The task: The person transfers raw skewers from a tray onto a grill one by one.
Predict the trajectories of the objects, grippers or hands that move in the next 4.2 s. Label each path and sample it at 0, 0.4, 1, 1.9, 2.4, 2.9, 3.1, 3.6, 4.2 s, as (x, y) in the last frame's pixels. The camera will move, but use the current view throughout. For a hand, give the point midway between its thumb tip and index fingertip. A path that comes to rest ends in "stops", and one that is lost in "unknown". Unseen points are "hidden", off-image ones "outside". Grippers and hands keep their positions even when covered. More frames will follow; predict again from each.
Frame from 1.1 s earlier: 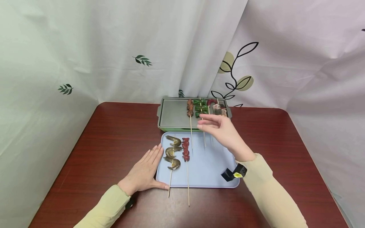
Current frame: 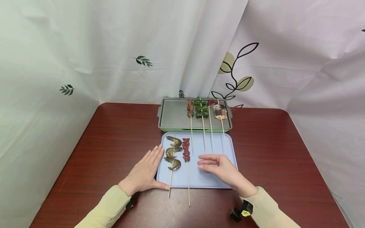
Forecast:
red meat skewer: (186, 156) (186, 156) (187, 156) (188, 154) (186, 151) (180, 140) (180, 129) (180, 109) (181, 111)
right hand: (197, 164) (190, 175) (187, 179) (191, 181) (190, 180) (184, 169) (183, 156) (180, 132) (179, 128)

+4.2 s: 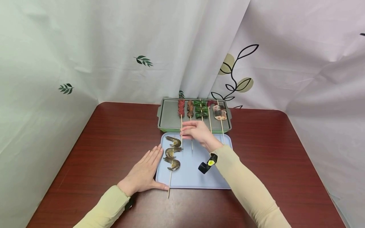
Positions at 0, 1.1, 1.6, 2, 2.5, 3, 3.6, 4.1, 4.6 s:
right hand: (179, 128) (182, 134) (185, 142) (185, 155) (180, 172) (172, 179) (170, 179) (174, 179) (178, 180)

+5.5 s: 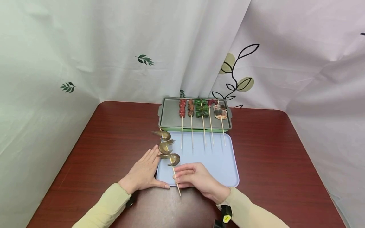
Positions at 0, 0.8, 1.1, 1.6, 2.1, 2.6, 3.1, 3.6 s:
shrimp skewer: (168, 150) (171, 105) (172, 111) stops
right hand: (172, 176) (170, 127) (169, 129) (168, 130) (167, 129) (166, 130) (164, 134) unknown

